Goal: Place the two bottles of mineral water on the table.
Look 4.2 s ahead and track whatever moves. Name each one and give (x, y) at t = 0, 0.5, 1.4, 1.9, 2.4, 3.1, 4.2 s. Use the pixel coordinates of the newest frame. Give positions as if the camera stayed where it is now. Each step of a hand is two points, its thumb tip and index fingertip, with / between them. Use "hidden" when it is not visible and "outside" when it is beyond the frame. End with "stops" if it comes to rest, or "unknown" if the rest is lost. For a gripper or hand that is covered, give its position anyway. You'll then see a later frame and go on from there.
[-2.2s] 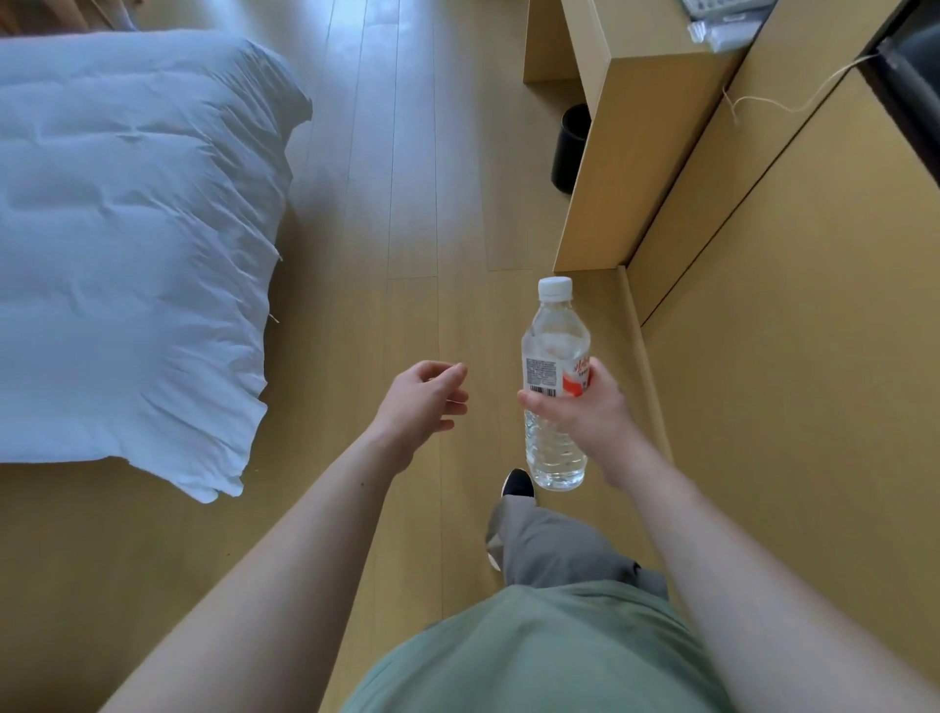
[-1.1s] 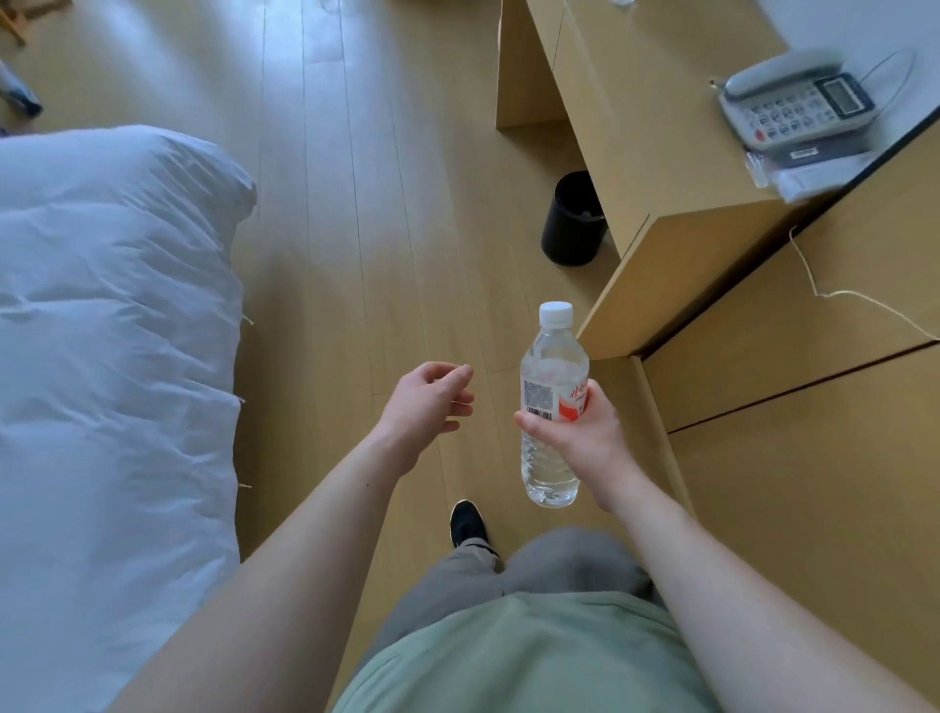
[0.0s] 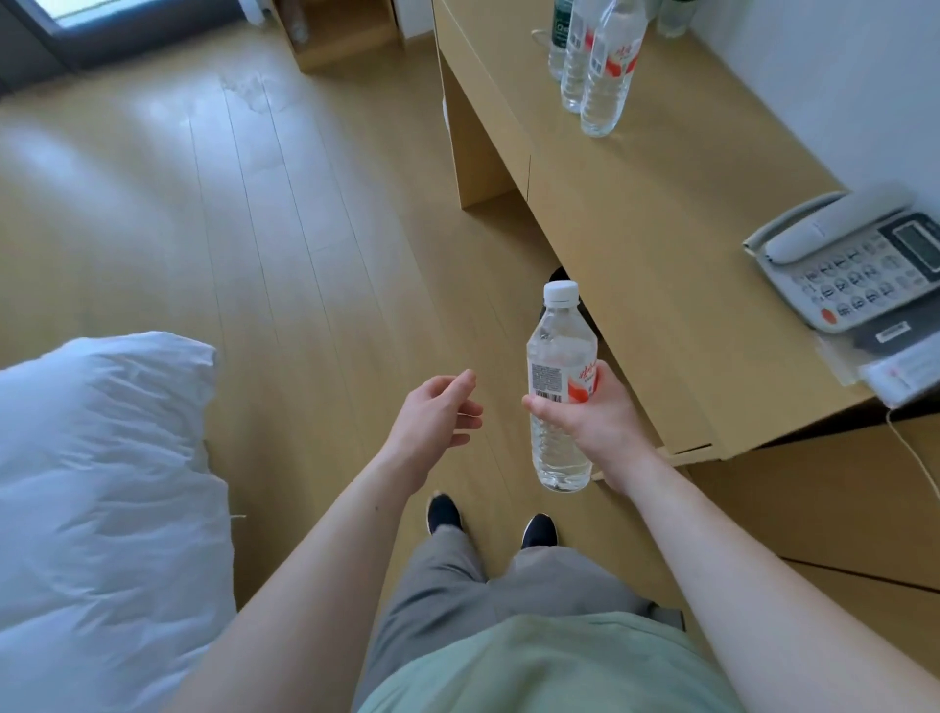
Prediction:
clear water bottle with red and white label: (562, 388) (523, 291) (564, 180) (623, 140) (642, 117) (645, 115) (634, 136)
left hand: (466, 368)/(476, 384) (457, 244)/(462, 266) (518, 111)/(519, 134) (567, 83)/(565, 105) (585, 73)/(581, 95) (589, 70)/(584, 90) (580, 90)/(573, 109)
right hand: (523, 402)/(544, 371) (482, 275)/(514, 263) (523, 141)/(559, 143) (584, 102)/(622, 101) (603, 95)/(647, 71) (605, 91)/(650, 74) (595, 106)/(643, 101)

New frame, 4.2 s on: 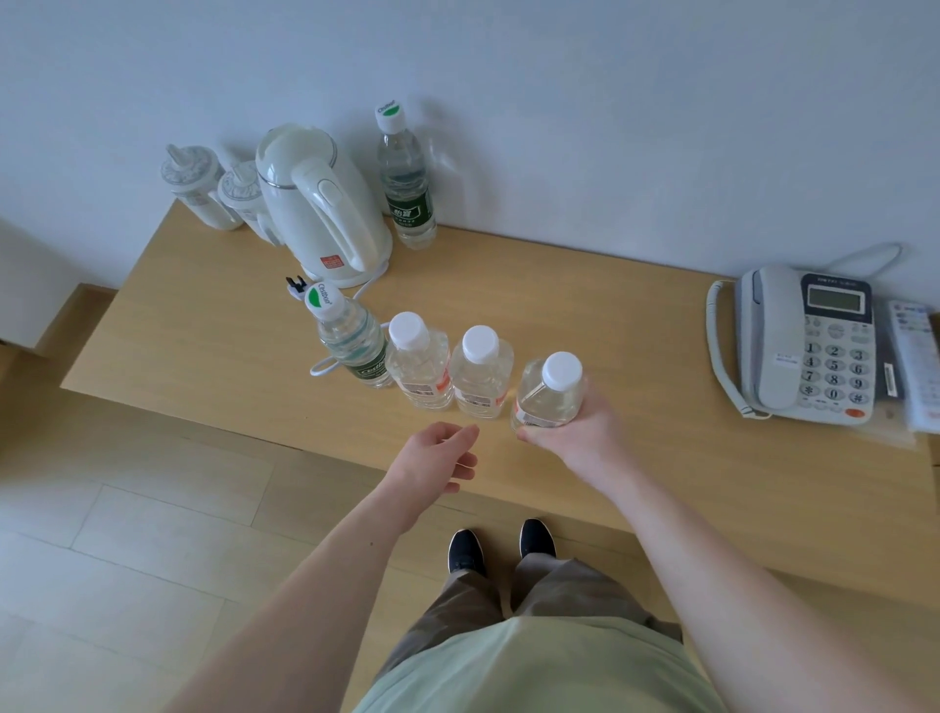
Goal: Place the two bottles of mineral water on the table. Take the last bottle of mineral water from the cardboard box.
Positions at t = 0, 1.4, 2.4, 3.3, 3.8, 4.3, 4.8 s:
clear water bottle with red and white label: (548, 398) (523, 390) (523, 390) hidden hidden hidden hidden
left hand: (471, 423)/(472, 434) (614, 510)/(601, 519) outside outside outside outside outside
right hand: (514, 434)/(544, 381) (674, 561)/(674, 555) outside outside outside outside outside

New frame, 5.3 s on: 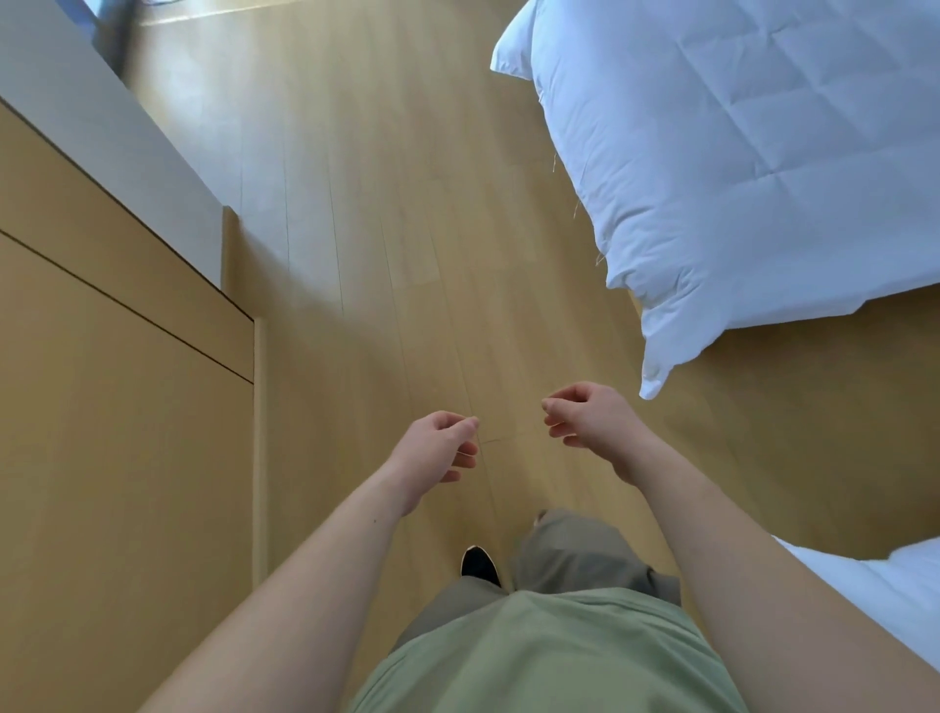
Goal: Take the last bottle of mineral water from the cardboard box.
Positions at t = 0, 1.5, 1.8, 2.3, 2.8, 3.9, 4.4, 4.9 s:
left hand: (472, 417)/(475, 428) (461, 95)/(462, 108) (445, 60)/(446, 73) (454, 5)/(456, 20) outside outside outside outside
right hand: (545, 401)/(545, 406) (499, 97)/(500, 105) (483, 51)/(483, 60) outside/(489, 9) outside outside outside outside

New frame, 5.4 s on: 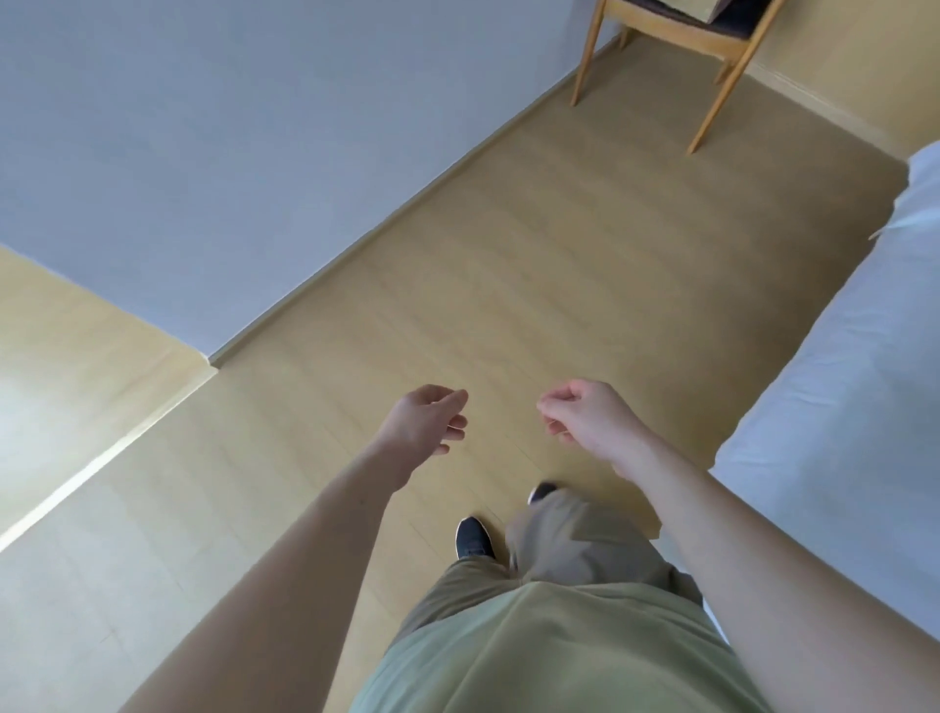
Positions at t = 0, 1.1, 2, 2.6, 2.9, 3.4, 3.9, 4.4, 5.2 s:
left hand: (459, 392)/(463, 401) (573, 101)/(570, 115) outside outside outside outside outside outside outside
right hand: (544, 402)/(540, 406) (625, 127)/(622, 133) outside outside outside outside outside outside outside

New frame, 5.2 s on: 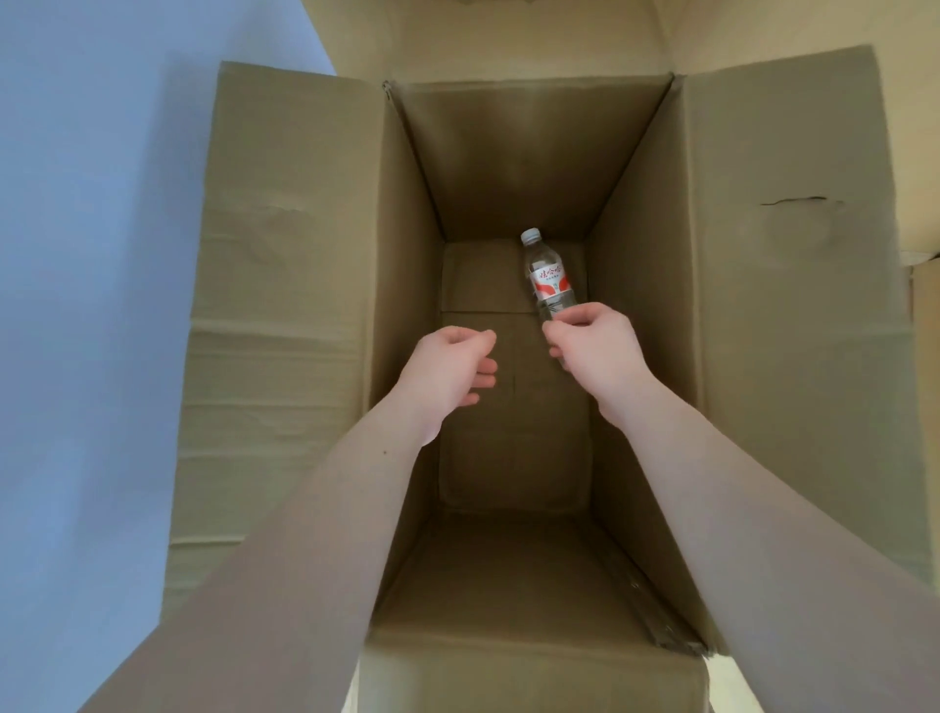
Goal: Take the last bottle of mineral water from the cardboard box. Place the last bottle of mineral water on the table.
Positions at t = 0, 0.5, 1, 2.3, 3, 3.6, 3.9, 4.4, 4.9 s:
clear water bottle with red and white label: (552, 291) (552, 291) (552, 291) (542, 302) (561, 377) (611, 505) (687, 603) outside outside
left hand: (490, 330)/(487, 333) (496, 306)/(499, 306) (495, 299)/(494, 294) (494, 313)/(495, 308) (491, 361)/(487, 362) (506, 462)/(509, 454) (576, 509)/(575, 493) (763, 691)/(751, 669) outside
right hand: (547, 324)/(557, 309) (541, 277)/(555, 271) (539, 294)/(573, 286) (513, 309)/(561, 291) (519, 381)/(581, 347) (553, 504)/(627, 456) (623, 592)/(709, 553) outside outside

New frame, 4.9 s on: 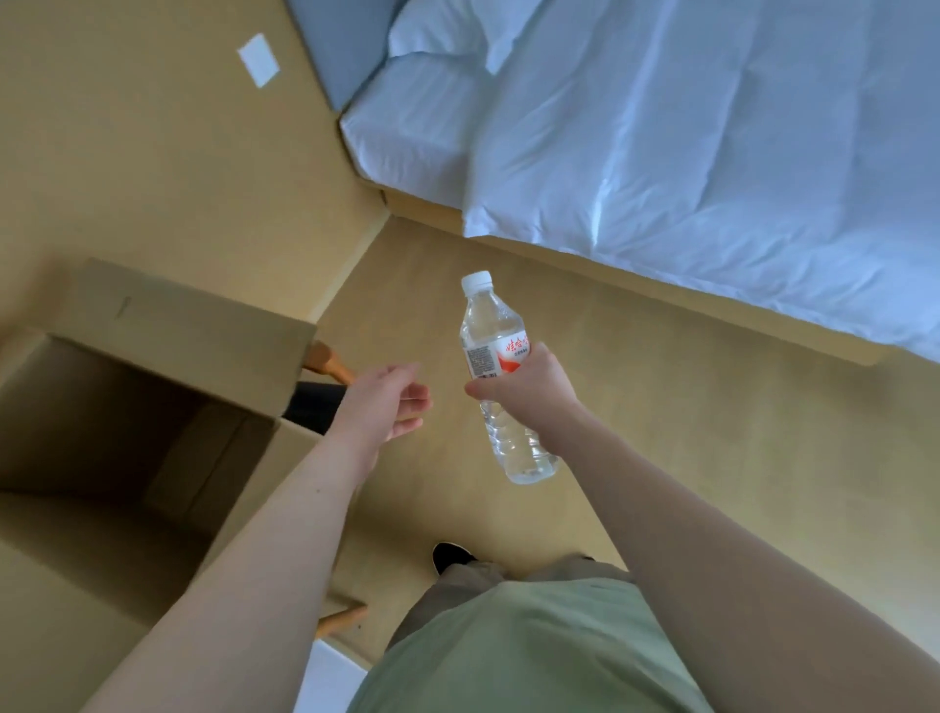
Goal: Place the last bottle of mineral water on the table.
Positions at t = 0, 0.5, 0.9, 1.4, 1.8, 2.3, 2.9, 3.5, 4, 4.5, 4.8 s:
clear water bottle with red and white label: (504, 379) (814, 439) outside outside outside outside outside outside outside outside outside
left hand: (414, 366)/(418, 375) (697, 382)/(690, 390) (888, 386)/(868, 396) outside outside outside outside outside outside outside outside
right hand: (467, 388)/(502, 364) (777, 430)/(808, 422) outside outside outside outside outside outside outside outside outside

